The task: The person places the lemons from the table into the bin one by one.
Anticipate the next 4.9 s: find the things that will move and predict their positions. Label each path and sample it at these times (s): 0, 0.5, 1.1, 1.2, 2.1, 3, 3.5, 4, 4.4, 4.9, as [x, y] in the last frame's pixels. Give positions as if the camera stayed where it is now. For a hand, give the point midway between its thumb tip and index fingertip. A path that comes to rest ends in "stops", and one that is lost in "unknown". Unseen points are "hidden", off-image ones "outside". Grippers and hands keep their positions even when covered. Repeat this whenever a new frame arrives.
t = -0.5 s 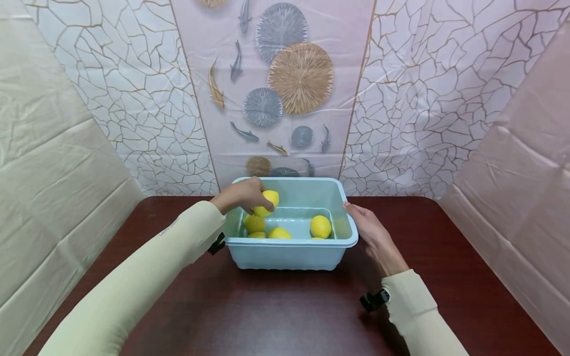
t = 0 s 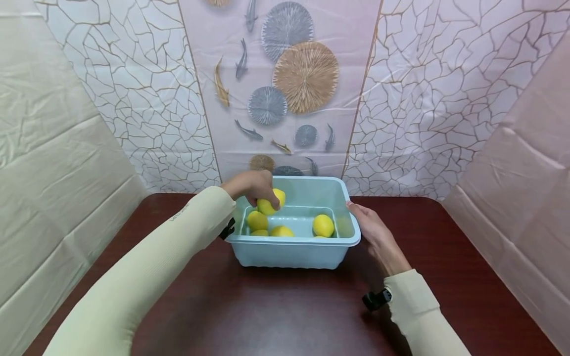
yellow lemon: [272, 202] [274, 195] [271, 200] [272, 201] [275, 212] [276, 222] [272, 224] stops
left hand: [279, 204] [282, 199] [284, 203] [284, 205] [286, 215] [293, 218] [299, 208] [299, 186] [294, 177] [261, 182]

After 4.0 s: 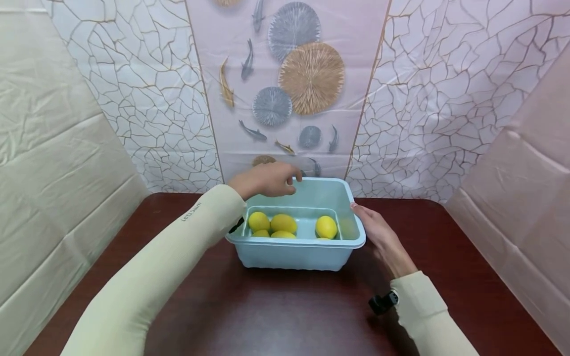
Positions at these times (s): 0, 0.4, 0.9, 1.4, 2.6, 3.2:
left hand: [304, 187] [299, 178] [265, 183] [243, 195] [239, 205] unknown

